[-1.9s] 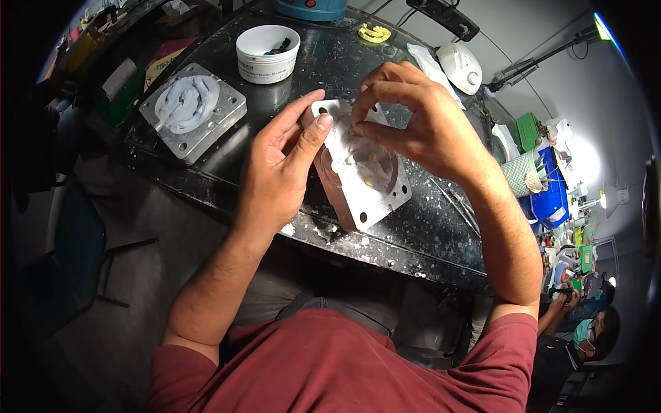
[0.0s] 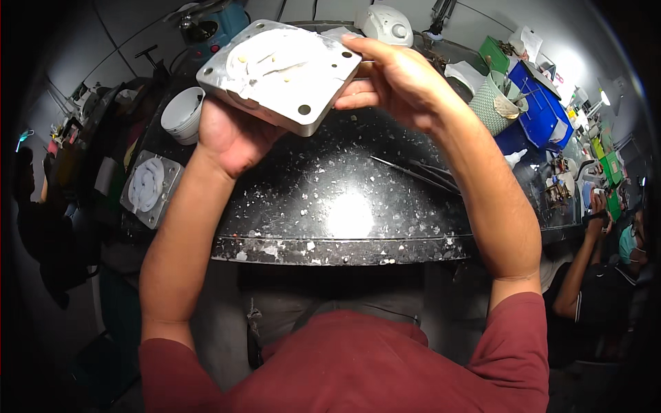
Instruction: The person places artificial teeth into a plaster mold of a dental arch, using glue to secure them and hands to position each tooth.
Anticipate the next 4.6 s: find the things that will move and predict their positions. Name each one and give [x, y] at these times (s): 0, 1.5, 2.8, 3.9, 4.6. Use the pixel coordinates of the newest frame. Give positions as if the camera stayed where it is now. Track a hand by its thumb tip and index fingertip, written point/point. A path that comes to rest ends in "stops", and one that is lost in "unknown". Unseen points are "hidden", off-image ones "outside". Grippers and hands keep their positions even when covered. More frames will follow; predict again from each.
metal flask half with white plaster mold: [279, 72] [326, 140] [326, 133] [268, 88] [305, 115]
small yellowish artificial tooth: hidden [303, 93] [305, 109] [248, 84] [278, 115]
small yellowish artificial tooth: [354, 119] hidden hidden [356, 122] [380, 95]
yellowish artificial molar tooth: hidden hidden hidden [269, 65] [315, 88]
left hand: [234, 65]/[285, 51] [276, 99]/[328, 94] [280, 97]/[331, 94] [217, 82]/[255, 70] [247, 93]/[297, 88]
right hand: [343, 35]/[328, 61] [314, 88]/[304, 82] [327, 94]/[312, 89] [363, 122]/[364, 113] [384, 99]/[385, 92]

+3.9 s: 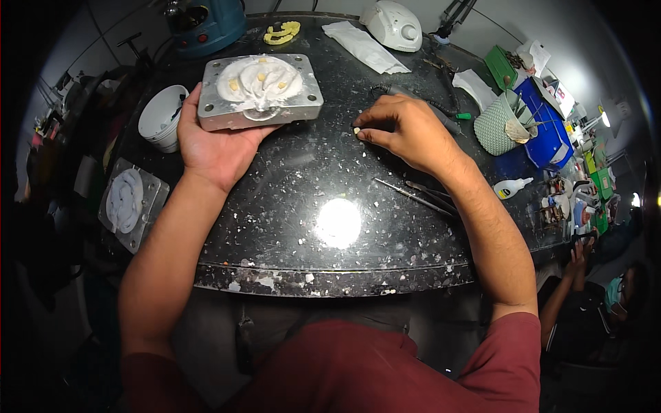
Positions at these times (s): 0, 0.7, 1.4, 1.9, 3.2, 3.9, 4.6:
metal flask half with white plaster mold: [260, 89] [303, 125] [306, 130] [309, 133] [322, 138] [319, 137] [318, 143]
small yellowish artificial tooth: [237, 83] [272, 124] [277, 131] [281, 136] [314, 142] [318, 144] [292, 150]
small yellowish artificial tooth: [356, 130] [386, 104] [391, 99] [383, 106] [343, 113] [347, 114] [326, 121]
yellowish artificial molar tooth: [262, 61] [316, 94] [322, 101] [326, 106] hidden hidden [337, 121]
left hand: [200, 81]/[246, 66] [236, 98]/[295, 92] unknown
right hand: [365, 133]/[365, 122] [392, 111]/[393, 102] [398, 102]/[389, 92] [387, 114]/[381, 98] [352, 119]/[355, 106] [358, 112]/[356, 89] [358, 119]/[357, 111]

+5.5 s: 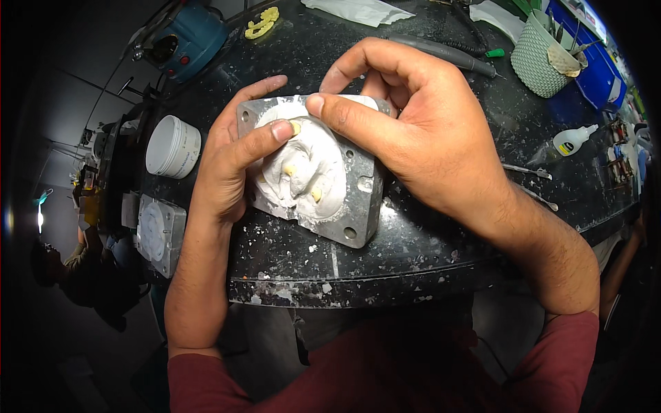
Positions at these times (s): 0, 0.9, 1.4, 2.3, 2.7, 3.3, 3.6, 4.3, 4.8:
metal flask half with white plaster mold: [310, 165] [314, 162] [320, 150] [313, 150] [315, 149] [313, 150] [319, 145] [322, 140] [303, 126]
small yellowish artificial tooth: hidden hidden [281, 158] hidden hidden hidden [287, 151] [291, 149] [269, 136]
small yellowish artificial tooth: hidden hidden [307, 118] [305, 114] [308, 111] [304, 114] [310, 112] [307, 112] [283, 97]
yellowish artificial molar tooth: [294, 128] [306, 124] [318, 113] [317, 109] [319, 107] [315, 108] [321, 108] [316, 108] [293, 92]
left hand: [287, 124]/[284, 84] [291, 128]/[291, 99] [281, 126]/[287, 94] [272, 150]/[289, 91] [269, 153]/[289, 92] [278, 167]/[282, 93] [275, 135]/[288, 90] [249, 97]/[272, 100] [234, 91]/[252, 88]
right hand: [324, 112]/[334, 103] [332, 111]/[339, 100] [348, 103]/[356, 89] [363, 159]/[343, 142] [337, 155]/[331, 138] [336, 139]/[330, 129] [362, 88]/[349, 70] [521, 36]/[521, 27] [559, 95]/[556, 74]

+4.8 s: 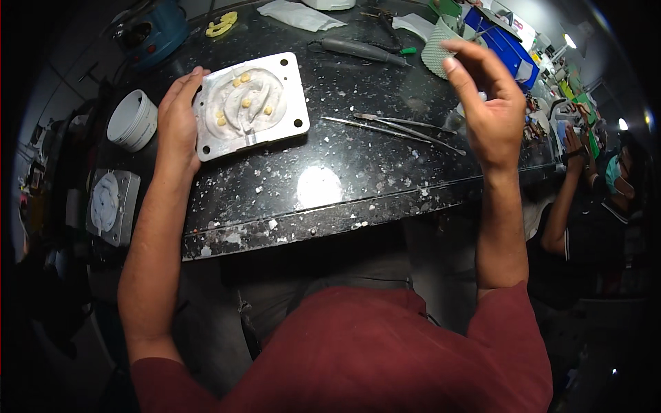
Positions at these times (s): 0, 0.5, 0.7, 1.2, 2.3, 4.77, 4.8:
small white glue bottle: hidden [473, 106] [453, 109] [404, 179] [407, 179] [463, 88] [463, 88]
yellowish artificial molar tooth: [245, 77] [242, 80] [244, 75] [245, 75] [247, 74] [384, 181] [382, 184]
left hand: [199, 71]/[212, 72] [195, 75]/[211, 75] [196, 72]/[211, 74] [195, 71]/[211, 73] [200, 73]/[212, 72] [227, 81]/[238, 72] [227, 82]/[238, 74]
right hand: [448, 61]/[446, 50] [464, 113]/[472, 97] [446, 121]/[441, 104] [420, 187]/[400, 168] [426, 190]/[399, 167] [394, 181]/[389, 173] [392, 186]/[387, 176]

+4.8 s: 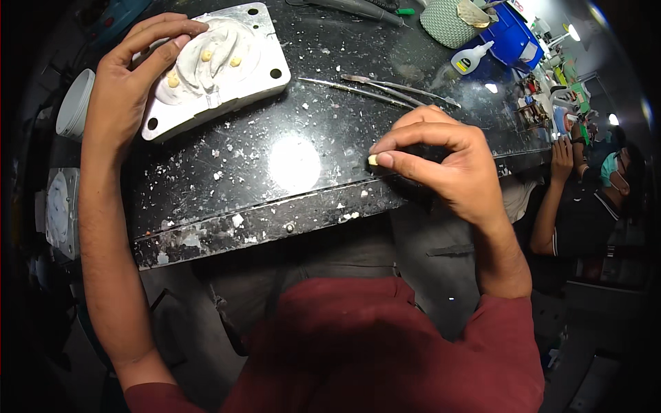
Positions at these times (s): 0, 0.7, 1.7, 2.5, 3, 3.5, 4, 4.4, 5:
small yellowish artificial tooth: hidden [158, 88] [158, 88] [158, 88] [158, 88] [158, 88] [158, 88] [158, 88] [171, 81]
small yellowish artificial tooth: hidden hidden hidden hidden hidden hidden [170, 20] [219, 1] [376, 143]
yellowish artificial molar tooth: [373, 160] [355, 165] [184, 18] [168, 38] [180, 34] [183, 33] [183, 33] [183, 33] [198, 31]
left hand: [178, 41]/[193, 30] [171, 37]/[176, 28] [162, 28]/[164, 26] [172, 20]/[166, 22] [172, 22]/[169, 21] [176, 18]/[182, 14] [164, 21]/[171, 7] [155, 30]/[162, 16] [142, 35]/[157, 19]
right hand: [387, 162]/[380, 150] [377, 165]/[379, 160] [240, 17]/[246, 5] [225, 30]/[222, 15] [220, 31]/[215, 15] [221, 2]/outside [183, 19]/[174, 7] outside [409, 141]/[387, 129]

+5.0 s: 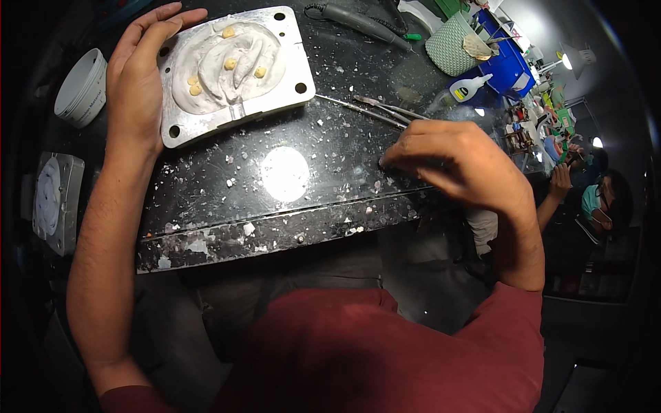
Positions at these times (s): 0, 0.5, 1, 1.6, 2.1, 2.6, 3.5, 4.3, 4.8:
metal flask half with white plaster mold: [236, 72] [236, 74] [232, 75] [233, 72] [235, 72] [250, 68] stops
small yellowish artificial tooth: [193, 81] [193, 82] [191, 83] [192, 81] [193, 82] [220, 69] [219, 79] stops
small yellowish artificial tooth: [380, 165] [383, 161] [370, 173] [362, 188] [363, 186] [370, 61] [260, 37] stops
yellowish artificial molar tooth: [228, 33] [227, 33] [226, 35] [227, 33] [229, 32] [254, 30] hidden hidden [253, 29]
left hand: [163, 24]/[178, 10] [165, 23]/[180, 13] [166, 28]/[177, 17] [164, 27]/[178, 16] [165, 28]/[179, 18] [197, 25]/[210, 12] [214, 20]/[210, 1] [213, 17]/outside [206, 17]/[206, 4]
right hand: [410, 166]/[391, 153] [402, 158]/[395, 144] [383, 175]/[381, 167] [374, 190]/[377, 182] [375, 187]/[377, 175] [376, 62]/[376, 53] [278, 35]/[272, 23] [278, 29]/[281, 16] [282, 74]/[291, 59]

